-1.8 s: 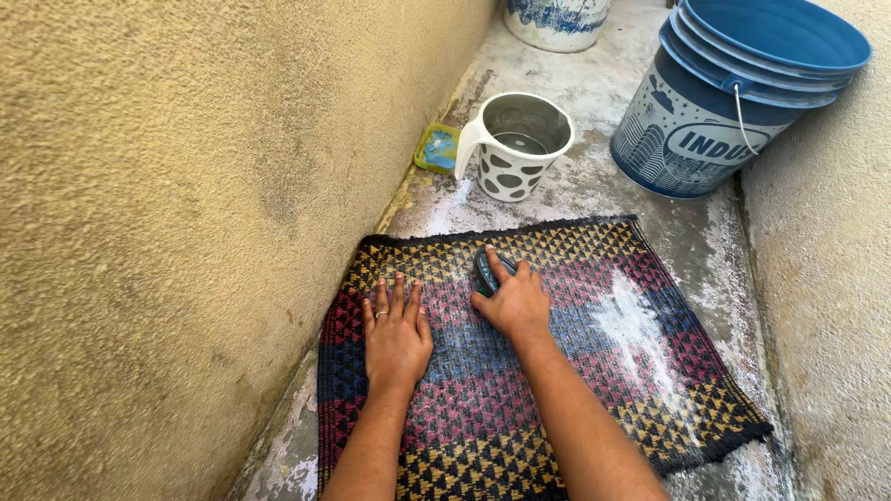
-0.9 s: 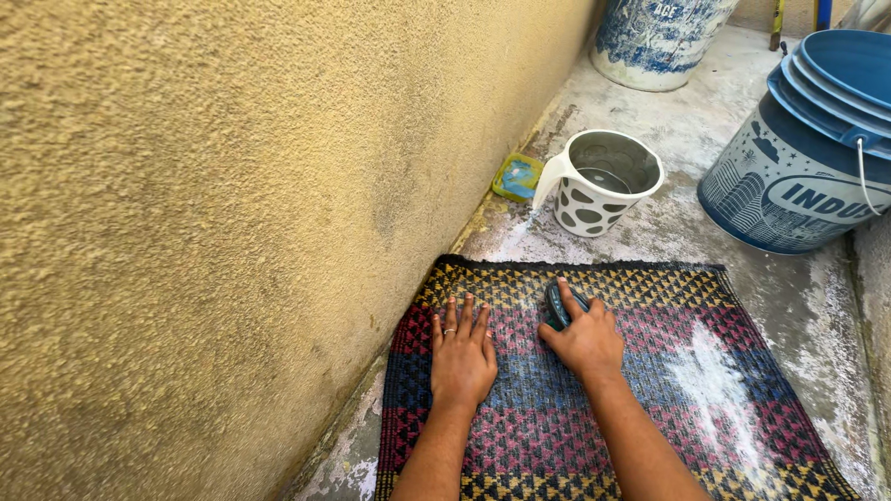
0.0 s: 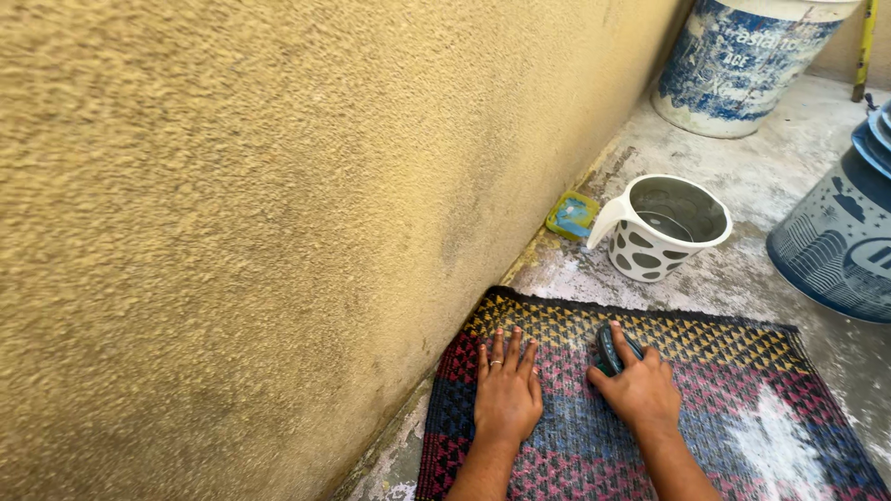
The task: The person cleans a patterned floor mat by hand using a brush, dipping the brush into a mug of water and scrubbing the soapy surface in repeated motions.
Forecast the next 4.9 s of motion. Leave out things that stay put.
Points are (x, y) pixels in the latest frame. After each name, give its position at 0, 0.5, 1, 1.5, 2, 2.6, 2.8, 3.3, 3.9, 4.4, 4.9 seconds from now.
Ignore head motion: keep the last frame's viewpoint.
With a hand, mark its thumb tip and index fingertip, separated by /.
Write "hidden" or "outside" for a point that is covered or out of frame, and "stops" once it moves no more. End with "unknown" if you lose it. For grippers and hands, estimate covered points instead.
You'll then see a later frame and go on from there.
dark blue oval scrub brush: (617, 352) (613, 349) (618, 348) (737, 424) (584, 353) (704, 403) stops
left hand: (533, 373)/(530, 340) (530, 370)/(527, 337) (535, 370)/(535, 335) (518, 367)/(517, 333) stops
right hand: (586, 373)/(614, 323) (582, 369)/(608, 318) (592, 359)/(616, 320) (714, 401)/(766, 387) (564, 354)/(591, 323) (675, 390)/(722, 358) stops

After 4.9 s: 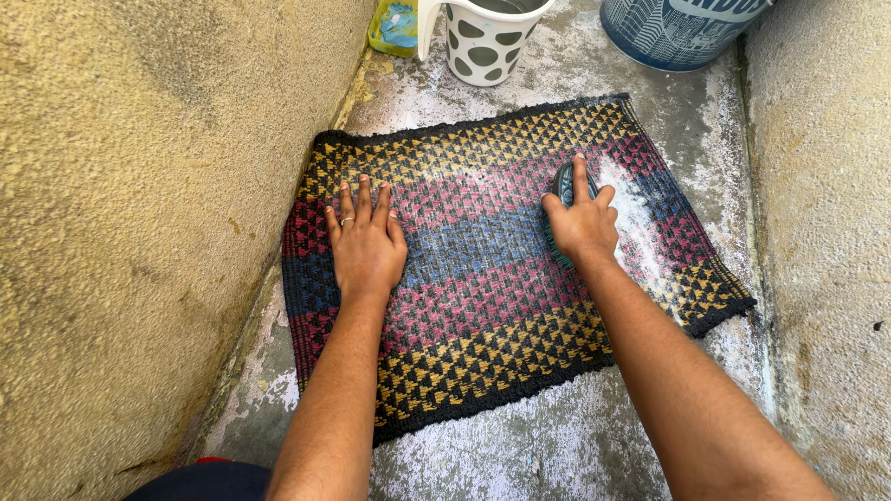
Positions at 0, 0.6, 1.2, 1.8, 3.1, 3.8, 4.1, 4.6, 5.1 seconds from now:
dark blue oval scrub brush: (569, 203) (420, 178) (471, 168) (603, 199) (550, 194) (537, 189) (566, 184) (502, 211) (410, 181)
right hand: (546, 201)/(580, 159) (391, 191)/(411, 143) (444, 161)/(473, 118) (569, 185)/(603, 153) (521, 192)/(537, 153) (509, 186)/(522, 146) (541, 183)/(566, 140) (482, 218)/(484, 174) (383, 192)/(402, 144)

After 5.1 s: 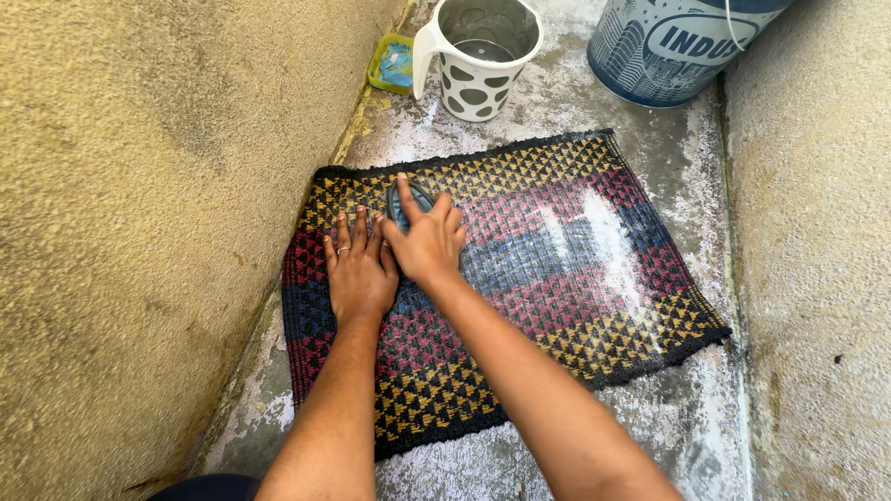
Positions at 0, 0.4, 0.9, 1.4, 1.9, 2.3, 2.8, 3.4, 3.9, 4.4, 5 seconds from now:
dark blue oval scrub brush: (408, 212) (563, 245) (427, 195) (487, 229) (577, 238) (394, 197) (448, 165) (539, 170) (532, 213) (494, 234) (491, 229)
left hand: (386, 244)/(380, 213) (379, 247)/(373, 214) (376, 248)/(368, 216) (377, 246)/(369, 213) (376, 247)/(364, 216) (376, 242)/(349, 207) (368, 243)/(346, 213) (371, 246)/(350, 215) (374, 244)/(351, 214) stops
right hand: (382, 222)/(400, 177) (546, 229)/(573, 202) (402, 190)/(423, 153) (467, 228)/(499, 192) (550, 227)/(581, 199) (376, 216)/(384, 183) (418, 169)/(439, 146) (511, 159)/(535, 141) (508, 206)/(535, 181) (470, 265)/(524, 209) (476, 256)/(508, 212)

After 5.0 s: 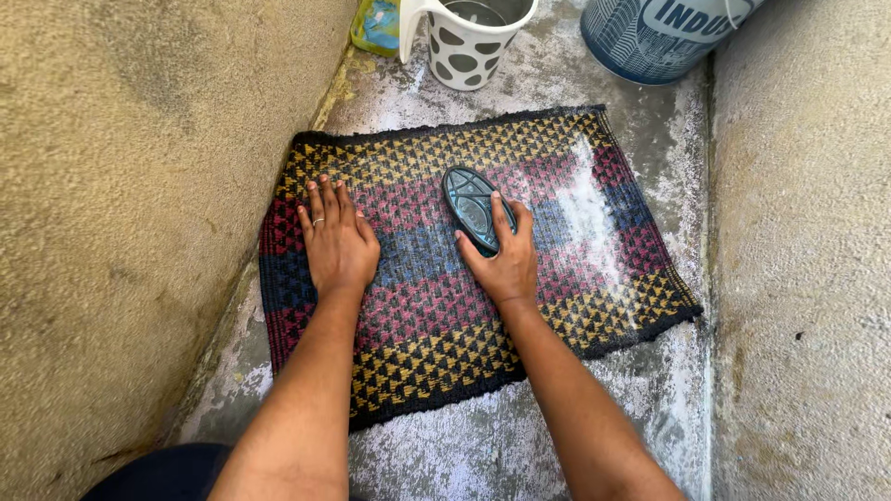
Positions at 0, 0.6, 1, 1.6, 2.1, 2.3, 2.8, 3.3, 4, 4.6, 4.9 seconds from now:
dark blue oval scrub brush: (476, 209) (478, 210) (478, 209) (477, 209) (437, 250) (549, 224) (417, 193) (474, 184) (492, 194) (572, 194) (544, 127)
right hand: (460, 236)/(495, 191) (462, 236)/(496, 193) (460, 234)/(496, 194) (453, 224)/(498, 199) (423, 269)/(433, 215) (529, 227)/(553, 187) (389, 205)/(408, 159) (443, 182)/(476, 144) (465, 201)/(490, 159) (553, 180)/(590, 155) (517, 121)/(561, 87)

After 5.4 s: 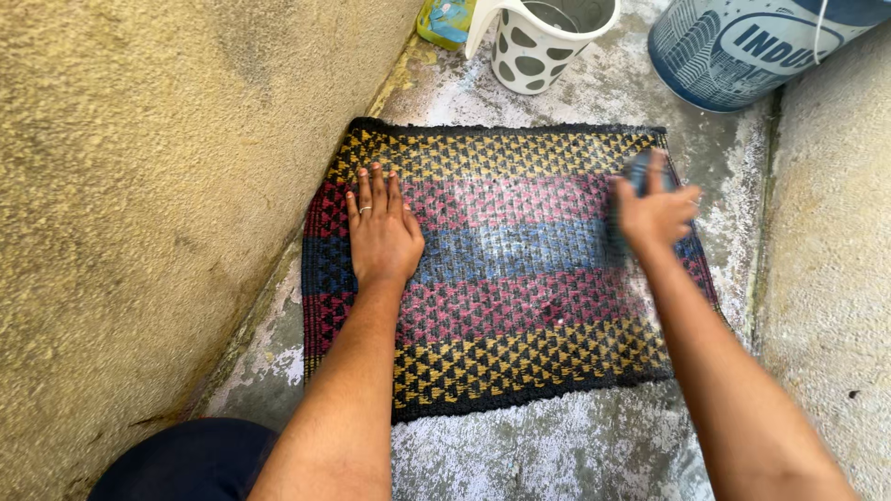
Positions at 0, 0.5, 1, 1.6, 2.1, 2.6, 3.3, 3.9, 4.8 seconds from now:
dark blue oval scrub brush: (639, 195) (563, 163) (520, 156) (581, 193) (615, 202) (533, 165) (544, 243) (614, 260) (655, 322)
right hand: (616, 179)/(667, 148) (539, 161)/(560, 124) (498, 159)/(522, 122) (556, 188)/(586, 152) (593, 195)/(620, 165) (506, 155)/(529, 126) (525, 261)/(538, 211) (595, 270)/(623, 216) (642, 360)/(625, 285)

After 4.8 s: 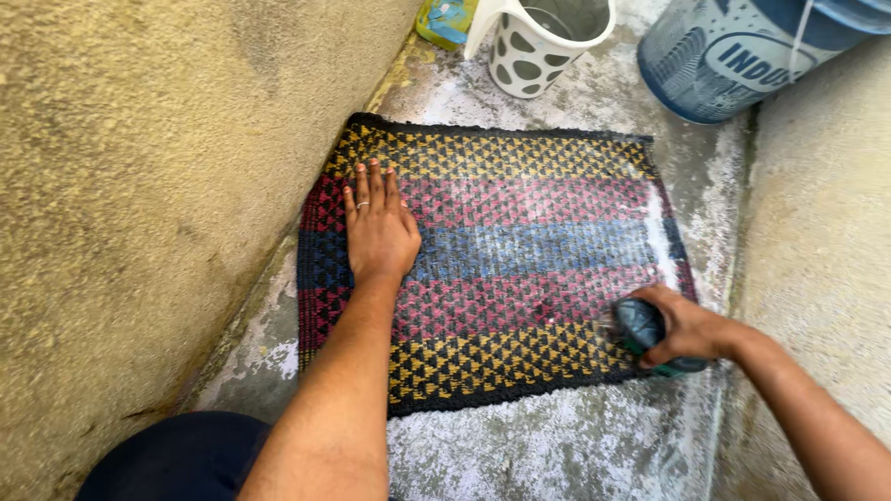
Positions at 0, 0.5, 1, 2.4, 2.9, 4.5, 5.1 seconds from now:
dark blue oval scrub brush: (651, 333) (661, 240) (675, 247) (574, 163) (569, 160) (573, 157) (573, 165)
left hand: (400, 206)/(386, 167) (417, 210)/(404, 173) (409, 212)/(395, 175) (413, 212)/(399, 176) (412, 211)/(398, 175) (414, 212)/(400, 174) (419, 209)/(405, 172)
right hand: (638, 370)/(623, 295) (639, 264)/(657, 196) (653, 249)/(694, 218) (544, 175)/(569, 136) (543, 175)/(565, 134) (549, 174)/(569, 133) (550, 179)/(571, 135)

